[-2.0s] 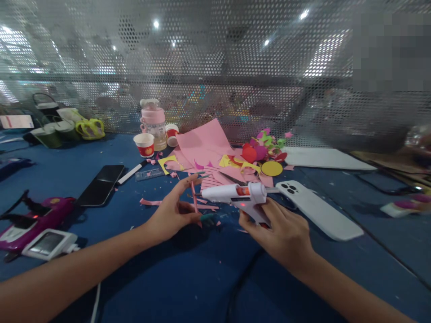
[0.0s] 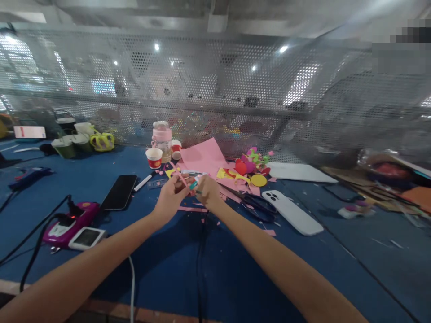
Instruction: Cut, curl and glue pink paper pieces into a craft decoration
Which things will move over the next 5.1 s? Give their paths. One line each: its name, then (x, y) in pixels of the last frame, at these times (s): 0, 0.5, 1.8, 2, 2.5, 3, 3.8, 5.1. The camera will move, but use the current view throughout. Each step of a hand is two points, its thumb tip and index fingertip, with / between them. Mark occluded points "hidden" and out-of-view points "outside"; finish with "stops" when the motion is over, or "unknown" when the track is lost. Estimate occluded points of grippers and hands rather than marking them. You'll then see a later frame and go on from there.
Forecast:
thin rolled pink paper stick: (184, 182) (207, 196) (223, 218) stops
left hand: (195, 186)/(191, 176) (213, 216)/(219, 206) (213, 230)/(221, 218) (212, 222)/(218, 210) (218, 245)/(219, 209) (217, 244)/(220, 210) stops
right hand: (193, 185)/(196, 186) (229, 175)/(230, 174) (231, 210)/(229, 206) (230, 209)/(237, 215) (231, 209)/(235, 218) (237, 208)/(231, 202) (243, 226)/(227, 205) (246, 233)/(227, 207)

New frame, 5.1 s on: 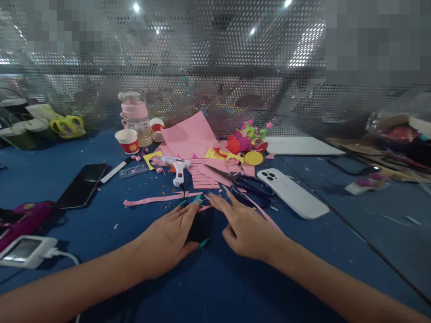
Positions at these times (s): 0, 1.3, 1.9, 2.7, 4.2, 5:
left hand: (194, 241)/(200, 205) (194, 239)/(205, 208) (192, 239)/(202, 208) (193, 240)/(200, 205) (193, 242)/(203, 212) (198, 257)/(209, 213)
right hand: (230, 227)/(208, 196) (230, 229)/(208, 197) (228, 229)/(210, 197) (229, 227)/(209, 194) (225, 229)/(212, 196) (220, 241)/(209, 200)

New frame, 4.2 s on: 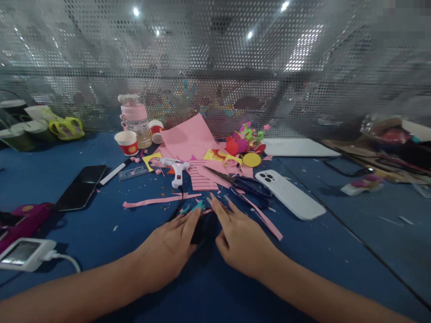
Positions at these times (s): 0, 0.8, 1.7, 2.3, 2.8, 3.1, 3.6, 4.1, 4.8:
thin rolled pink paper stick: (207, 212) (206, 214) (205, 215) (200, 211) (176, 190) (162, 193) (169, 195) stops
left hand: (193, 243)/(202, 213) (198, 258)/(208, 214) (191, 225)/(191, 189) (187, 210)/(192, 193) (180, 200)/(179, 188) (169, 189)/(171, 190) (172, 187)/(174, 180) (173, 187)/(170, 186) (170, 186)/(165, 189)
right hand: (225, 230)/(211, 197) (219, 242)/(208, 202) (218, 216)/(215, 192) (210, 211)/(219, 209) (193, 199)/(197, 202) (175, 208)/(182, 194) (211, 181)/(194, 195) (205, 182)/(195, 195) (204, 181)/(195, 196)

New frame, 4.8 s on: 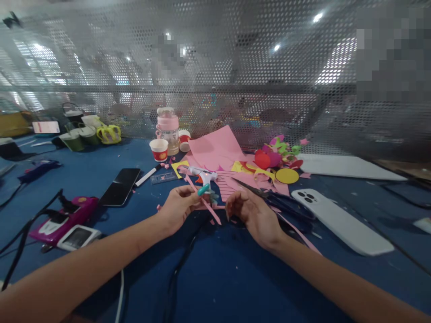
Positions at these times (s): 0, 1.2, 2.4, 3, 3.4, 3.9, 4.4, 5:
white hot glue gun: (204, 177) (204, 177) hidden (264, 179) (261, 180) stops
thin rolled pink paper stick: (204, 201) (199, 209) (199, 200) (208, 198) stops
left hand: (208, 191)/(202, 193) (207, 190)/(207, 190) (211, 193)/(214, 197) (215, 198)/(211, 199) (216, 200)/(211, 200) (218, 200)/(209, 199) stops
right hand: (243, 190)/(231, 204) (235, 181)/(230, 201) unknown

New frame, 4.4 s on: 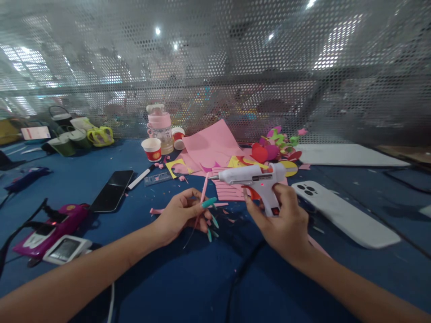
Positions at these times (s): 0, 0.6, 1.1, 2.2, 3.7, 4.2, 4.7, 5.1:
white hot glue gun: (256, 178) (254, 179) (255, 180) (254, 181) hidden (187, 183) stops
thin rolled pink paper stick: (201, 199) (200, 200) (201, 200) (200, 200) (201, 214) (211, 222) (222, 225) (235, 220)
left hand: (211, 203)/(203, 203) (210, 202)/(201, 201) (210, 202)/(202, 202) (208, 201)/(201, 201) (209, 215)/(209, 216) (219, 221)/(217, 224) (233, 225)/(229, 222) (223, 212)/(222, 205)

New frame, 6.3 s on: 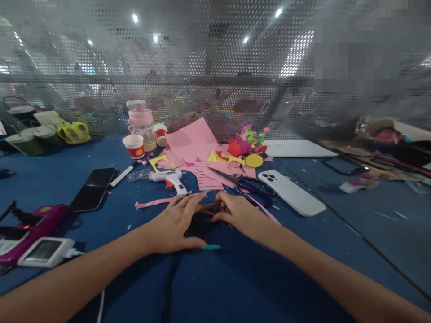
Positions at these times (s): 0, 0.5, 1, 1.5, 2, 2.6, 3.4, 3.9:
thin rolled pink paper stick: (213, 214) (215, 214) (221, 217) (222, 216) (222, 217) (223, 219) (214, 217) (209, 215)
left hand: (206, 246)/(209, 195) (209, 248)/(210, 196) (209, 246)/(211, 197) (211, 250)/(213, 199) (211, 252)/(214, 201) (211, 253)/(214, 205) (199, 226)/(203, 197) (187, 202)/(194, 188)
right hand: (211, 215)/(216, 211) (213, 218)/(222, 213) (225, 220)/(239, 223) (224, 225)/(244, 219) (225, 226)/(242, 211) (226, 232)/(242, 212) (219, 222)/(225, 215) (215, 216)/(211, 218)

